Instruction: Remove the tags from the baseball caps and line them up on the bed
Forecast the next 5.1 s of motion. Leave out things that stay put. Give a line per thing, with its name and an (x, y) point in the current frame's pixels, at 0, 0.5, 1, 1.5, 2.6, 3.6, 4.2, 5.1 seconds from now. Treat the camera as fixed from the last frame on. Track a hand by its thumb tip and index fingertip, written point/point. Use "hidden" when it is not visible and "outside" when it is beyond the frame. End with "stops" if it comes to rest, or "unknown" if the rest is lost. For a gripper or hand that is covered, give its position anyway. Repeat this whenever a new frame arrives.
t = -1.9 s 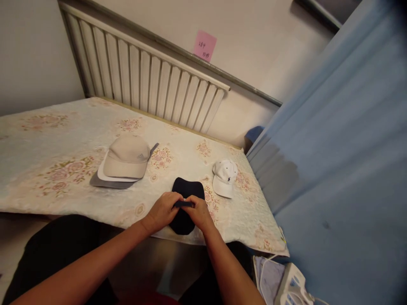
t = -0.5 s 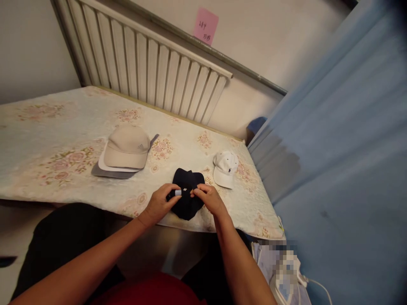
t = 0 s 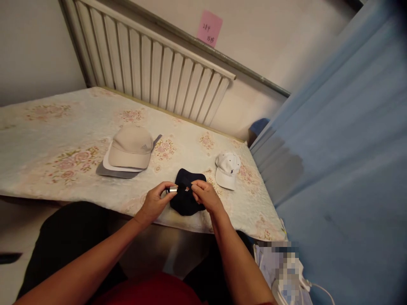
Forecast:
right hand: (192, 186)/(188, 190) (186, 192)/(186, 196) (185, 192)/(184, 197) (184, 193)/(184, 197) (182, 193)/(182, 196) (184, 194)/(185, 196) (185, 196)/(185, 198) (173, 201)/(171, 194)

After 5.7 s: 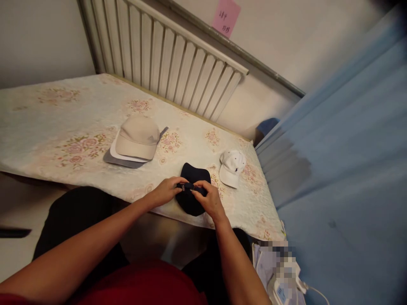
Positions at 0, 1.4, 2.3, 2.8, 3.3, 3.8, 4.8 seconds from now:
dark navy baseball cap: (193, 188) (196, 191) (196, 192) (196, 190) (184, 181) (176, 181) (175, 165)
left hand: (182, 189)/(189, 184) (189, 190)/(186, 192) (189, 190)/(186, 192) (189, 188)/(185, 191) (180, 171)/(178, 173) (169, 180)/(173, 179) (168, 163)/(170, 164)
right hand: (194, 191)/(193, 187) (203, 193)/(200, 189) (198, 194)/(198, 196) (198, 192)/(199, 194) (187, 179)/(188, 182) (175, 179)/(174, 176) (178, 167)/(179, 152)

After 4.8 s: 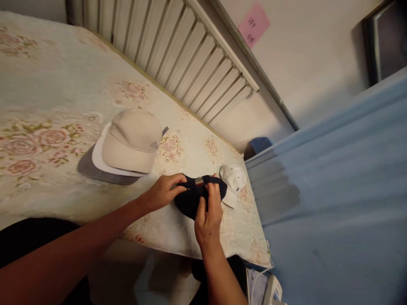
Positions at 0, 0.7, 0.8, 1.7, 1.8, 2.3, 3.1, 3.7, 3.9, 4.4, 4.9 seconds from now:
dark navy baseball cap: (197, 193) (184, 187) (182, 187) (180, 189) stops
left hand: (186, 188)/(186, 188) (190, 204)/(185, 201) (189, 206)/(186, 201) (188, 198)/(189, 194) (188, 198)/(189, 196) (191, 206)/(192, 201) (190, 205)/(191, 201) (191, 203)/(191, 200) (191, 203)/(190, 199) stops
right hand: (204, 199)/(209, 180) (201, 197)/(202, 200) (199, 198)/(201, 201) (193, 206)/(193, 208) (191, 206)/(192, 209) (189, 209)/(193, 209) (195, 211)/(199, 212) (195, 208)/(196, 206) (194, 208)/(195, 206) (194, 210)/(191, 210) (195, 212)/(190, 209)

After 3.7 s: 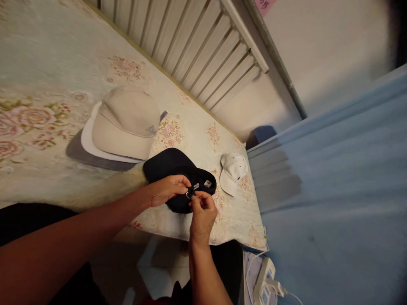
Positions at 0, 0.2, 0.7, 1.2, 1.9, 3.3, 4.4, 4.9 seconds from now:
dark navy baseball cap: (179, 178) (179, 178) (179, 178) (179, 178) (178, 179) (188, 183) (202, 194) (200, 192)
left hand: (190, 191)/(190, 187) (190, 191)/(190, 187) (189, 191)/(189, 187) (188, 188)/(189, 187) (189, 193)/(191, 194) (200, 214)/(196, 214) (224, 211)/(215, 203) (227, 199)/(218, 196)
right hand: (194, 196)/(195, 193) (194, 196)/(194, 194) (193, 198)/(190, 197) (194, 200)/(189, 197) (203, 191)/(194, 188) (219, 211)/(217, 203) (217, 218)/(213, 215) (218, 218)/(213, 215)

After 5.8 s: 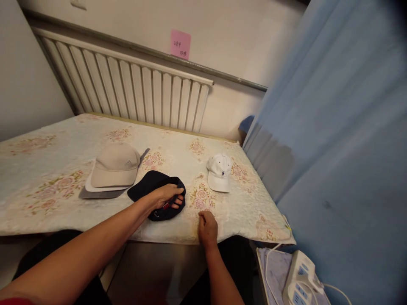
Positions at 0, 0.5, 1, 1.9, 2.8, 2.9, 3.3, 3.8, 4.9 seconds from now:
dark navy baseball cap: (159, 193) (159, 194) (158, 194) (157, 195) (175, 183) (178, 183) (180, 182) (171, 194) (180, 191)
left hand: (186, 189)/(181, 192) (187, 188)/(182, 192) (186, 192)/(180, 195) (182, 205)/(179, 205) (184, 172)/(185, 164) (182, 170)/(182, 160) (173, 178)/(174, 165) (156, 175)/(163, 168) (152, 180)/(165, 170)
right hand: (203, 217)/(199, 215) (203, 217)/(198, 216) (203, 217)/(198, 216) (203, 218)/(198, 216) (142, 240)/(144, 222) (142, 230)/(152, 202) (179, 195)/(176, 182) (197, 191)/(188, 182) (213, 190)/(206, 183)

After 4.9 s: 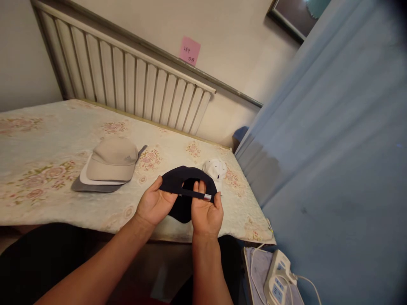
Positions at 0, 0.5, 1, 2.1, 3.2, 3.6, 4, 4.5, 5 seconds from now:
dark navy baseball cap: (188, 189) (184, 188) (177, 188) (191, 187) (190, 204) (186, 207) (181, 190) (171, 189) (172, 190)
left hand: (161, 176)/(173, 169) (174, 182)/(185, 174) (167, 180)/(176, 170) (171, 184)/(179, 174) (169, 188)/(182, 187) (171, 192)/(181, 191) (170, 186)/(178, 181) (171, 188)/(170, 182) (158, 181)/(166, 176)
right hand: (218, 190)/(213, 183) (200, 190)/(197, 179) (203, 190)/(203, 180) (213, 194)/(211, 181) (219, 197)/(210, 189) (214, 195)/(204, 189) (215, 202)/(199, 193) (187, 205)/(187, 198) (194, 207)/(193, 201)

